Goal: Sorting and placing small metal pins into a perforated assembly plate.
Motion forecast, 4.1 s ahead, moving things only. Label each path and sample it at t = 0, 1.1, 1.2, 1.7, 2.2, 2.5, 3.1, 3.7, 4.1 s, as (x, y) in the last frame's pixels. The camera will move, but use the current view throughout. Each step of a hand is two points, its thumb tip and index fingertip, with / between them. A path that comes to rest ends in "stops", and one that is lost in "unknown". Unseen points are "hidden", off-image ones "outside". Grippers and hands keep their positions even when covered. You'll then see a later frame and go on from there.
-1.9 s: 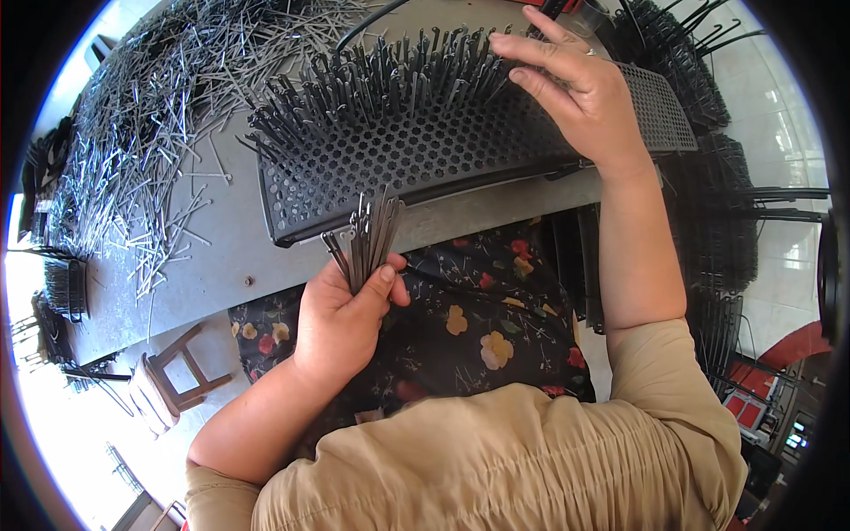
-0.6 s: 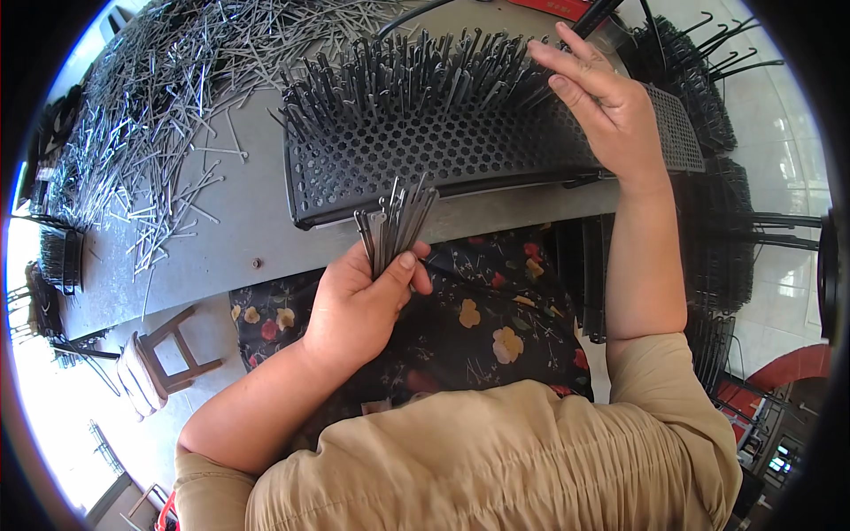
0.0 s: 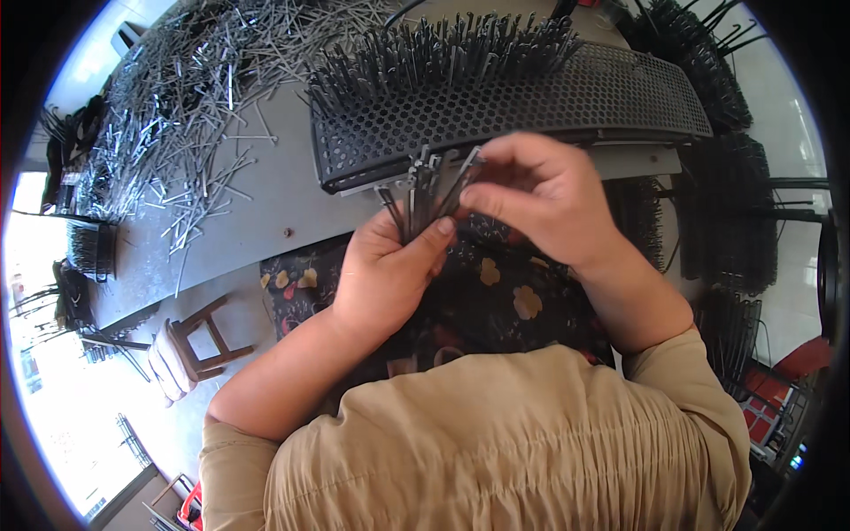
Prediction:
bundle of metal pins: (420, 202) (470, 149) (482, 147) (488, 141) (479, 145) (480, 142) (482, 143) (483, 145) (486, 158)
thin metal pin: (461, 179) (601, 59) (595, 45) (561, 44) (551, 59) hidden hidden hidden hidden
thin metal pin: hidden hidden hidden hidden hidden (518, 131) (599, 50) (556, 59) hidden
left hand: (443, 220)/(455, 217) (485, 178)/(495, 177) (496, 173)/(505, 170) (502, 163)/(506, 167) (496, 168)/(501, 172) (500, 164)/(508, 166) (499, 164)/(504, 171) (496, 166)/(500, 174) (498, 181)/(502, 185)
right hand: (478, 193)/(476, 175) (593, 66)/(615, 40) (584, 48)/(609, 25) (558, 48)/(568, 21) (562, 56)/(554, 45) (527, 140)/(518, 126) (596, 51)/(618, 26) (571, 70)/(570, 53) (646, 334)/(632, 322)

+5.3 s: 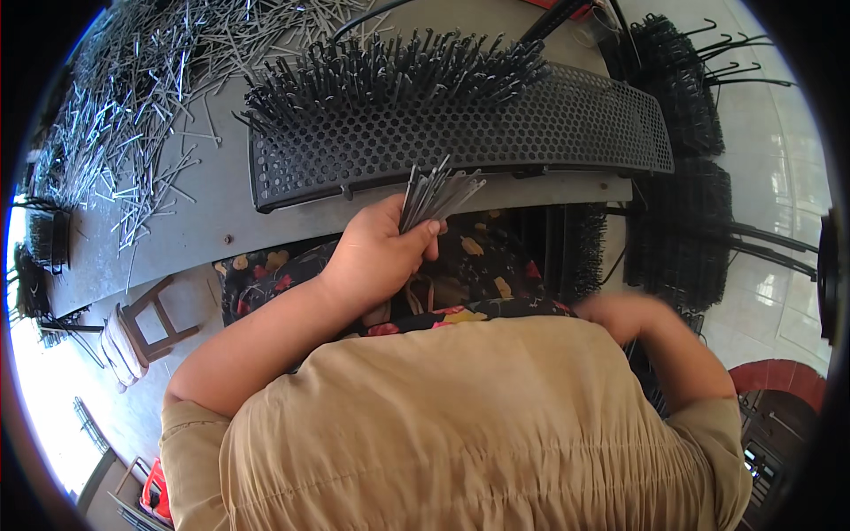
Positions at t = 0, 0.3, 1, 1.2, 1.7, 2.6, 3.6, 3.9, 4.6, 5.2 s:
bundle of metal pins: (432, 198) (418, 189) (410, 191) (403, 193) (388, 191) (224, 222) (226, 212) (225, 210) (233, 207) (234, 208)
thin metal pin: hidden (454, 185) (574, 81) (552, 81) (521, 89) hidden hidden hidden hidden hidden
thin metal pin: hidden hidden hidden hidden hidden (247, 190) (247, 120) (228, 122) hidden hidden
thin metal pin: hidden hidden hidden hidden hidden hidden hidden hidden (256, 98) (251, 133)
left hand: (436, 225)/(436, 230) (434, 213)/(442, 213) (426, 216)/(437, 213) (417, 218)/(428, 216) (403, 217)/(411, 215) (246, 231)/(253, 225) (249, 219)/(254, 224) (251, 218)/(256, 221) (255, 217)/(267, 211) (257, 221)/(270, 217)
right hand: (580, 353)/(563, 339) (454, 213)/(447, 197) (567, 80)/(607, 62) (546, 82)/(577, 58) (535, 88)/(533, 82) (246, 158)/(250, 139) (259, 110)/(247, 97) (240, 122)/(225, 108) (259, 98)/(262, 67) (263, 129)/(249, 120)

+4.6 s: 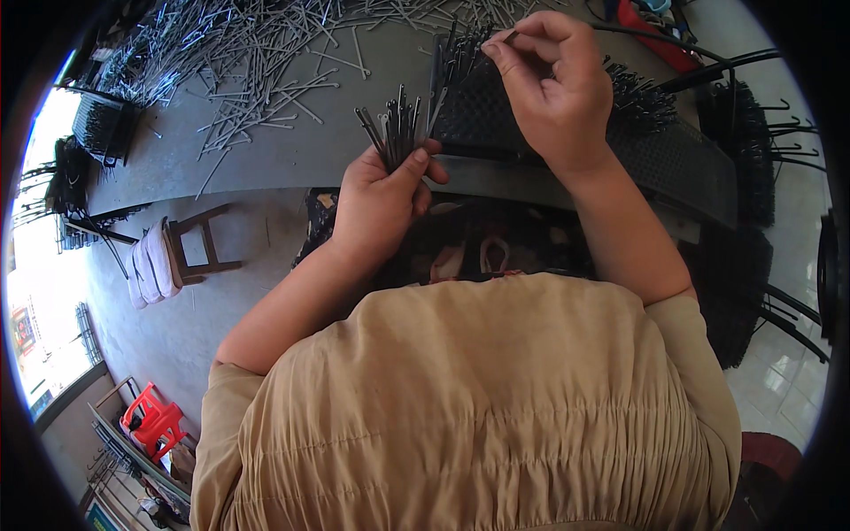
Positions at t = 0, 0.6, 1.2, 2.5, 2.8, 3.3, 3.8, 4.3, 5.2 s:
bundle of metal pins: (398, 133) (400, 134) (405, 133) (416, 137) (415, 138) (414, 139) (432, 139) (434, 149) (442, 151)
thin metal pin: (497, 45) (471, 71) hidden hidden hidden hidden hidden hidden hidden
left hand: (423, 149)/(434, 149) (422, 154)/(436, 155) (427, 154)/(437, 156) (436, 161)/(451, 166) (435, 160)/(447, 168) (436, 161)/(450, 167) (452, 164)/(459, 170) (448, 173)/(458, 176) (456, 170)/(470, 172)
right hand: (494, 47)/(520, 25) (481, 74)/(480, 60) (505, 55)/(534, 40) (521, 59)/(538, 40) (508, 62)/(522, 48) (504, 78)/(503, 71) (519, 82)/(534, 57) (526, 60)/(551, 44) (489, 149)/(491, 141)

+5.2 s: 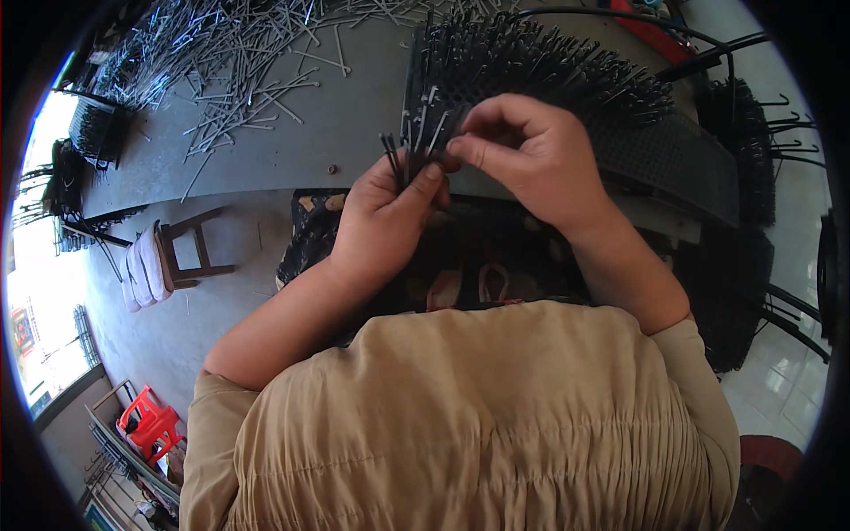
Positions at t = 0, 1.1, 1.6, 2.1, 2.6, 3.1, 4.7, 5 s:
bundle of metal pins: (417, 146) (424, 149) (432, 146) (436, 148) (436, 154) (441, 150) stops
thin metal pin: (454, 133) (490, 51) (491, 44) hidden hidden hidden hidden hidden
thin metal pin: hidden hidden hidden (469, 152) (480, 151) (547, 65) hidden hidden
left hand: (432, 166)/(449, 168) (448, 167)/(458, 169) (455, 163)/(465, 164) (460, 168)/(473, 170) (462, 175)/(470, 174) (462, 167)/(472, 173) (464, 177)/(476, 181) (466, 171)/(485, 173)
right hand: (466, 142)/(469, 133) (509, 43)/(512, 5) (507, 41)/(509, 11) (488, 147)/(486, 116) (503, 132)/(505, 133) (558, 56)/(626, 48) (530, 62)/(533, 53) (510, 143)/(509, 113)

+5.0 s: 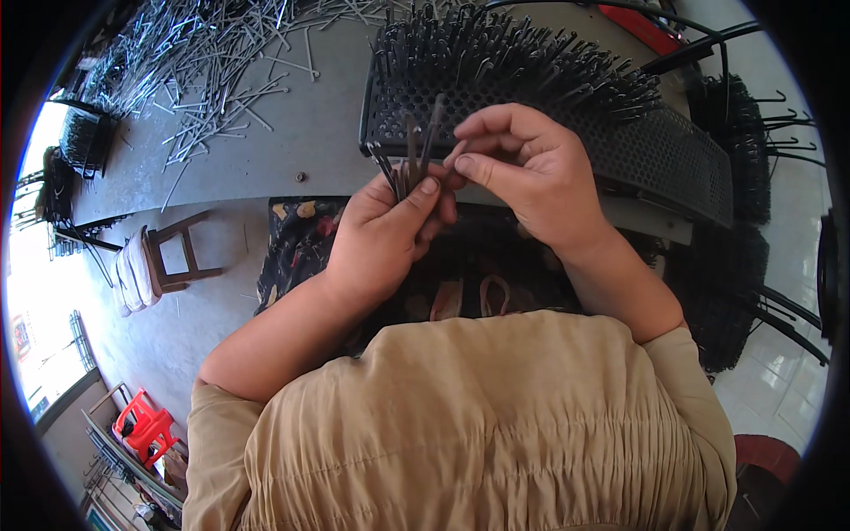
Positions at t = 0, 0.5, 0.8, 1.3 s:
bundle of metal pins: (408, 159) (421, 160) (420, 160) (422, 171)
left hand: (428, 178)/(449, 179) (431, 186)/(449, 190) (431, 187)/(450, 192) (444, 197)/(462, 197)
right hand: (472, 146)/(471, 114) (535, 52)/(553, 38) (513, 80)/(513, 71) (577, 72)/(586, 49)

